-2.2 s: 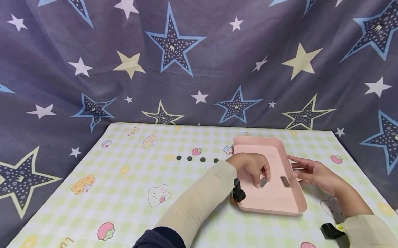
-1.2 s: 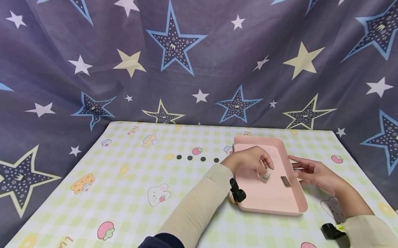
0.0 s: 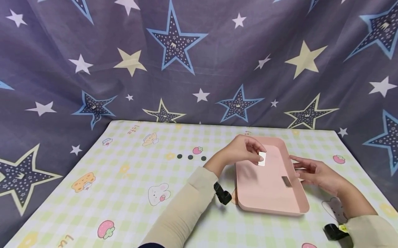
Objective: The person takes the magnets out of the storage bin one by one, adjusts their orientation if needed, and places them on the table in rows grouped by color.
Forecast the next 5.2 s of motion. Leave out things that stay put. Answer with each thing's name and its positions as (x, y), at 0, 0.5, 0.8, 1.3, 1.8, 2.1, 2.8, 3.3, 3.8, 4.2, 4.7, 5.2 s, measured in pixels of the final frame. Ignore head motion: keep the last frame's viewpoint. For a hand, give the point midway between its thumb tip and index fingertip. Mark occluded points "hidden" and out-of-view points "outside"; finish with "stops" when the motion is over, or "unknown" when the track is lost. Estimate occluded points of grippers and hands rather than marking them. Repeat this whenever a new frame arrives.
silver rectangular magnet: (262, 159) (247, 154) (242, 154) (233, 157) (224, 162) (220, 167) (215, 178) stops
left hand: (258, 156) (243, 151) (239, 151) (230, 154) (221, 159) (217, 164) (211, 174) (211, 176) (211, 176) (211, 173) (219, 168) (229, 165)

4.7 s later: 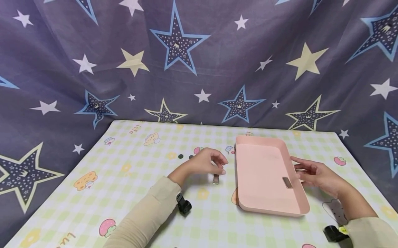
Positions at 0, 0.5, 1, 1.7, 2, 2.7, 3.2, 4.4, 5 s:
left hand: (220, 168) (231, 165) (240, 163) (255, 160) (261, 160) (277, 163) (281, 165) (281, 181) (276, 180)

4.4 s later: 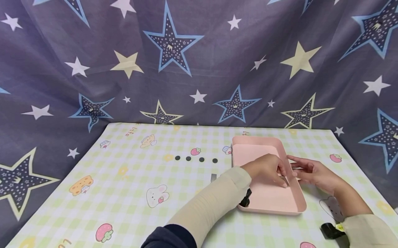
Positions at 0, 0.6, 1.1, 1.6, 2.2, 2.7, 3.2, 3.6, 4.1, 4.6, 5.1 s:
silver rectangular magnet: (284, 180) (278, 179) (276, 180) (276, 181) (277, 181) (278, 173) (280, 161) (279, 157) (272, 155) (262, 156) (251, 157)
left hand: (278, 180) (273, 179) (269, 180) (270, 181) (270, 179) (273, 170) (275, 159) (272, 154) (266, 151) (256, 152) (245, 154)

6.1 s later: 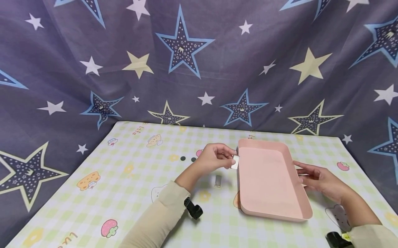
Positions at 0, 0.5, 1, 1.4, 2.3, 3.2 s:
silver rectangular magnet: (234, 163) (223, 164) (209, 165) (200, 167) (189, 176) (190, 179)
left hand: (230, 158) (218, 160) (204, 161) (195, 163) (186, 172) (184, 177)

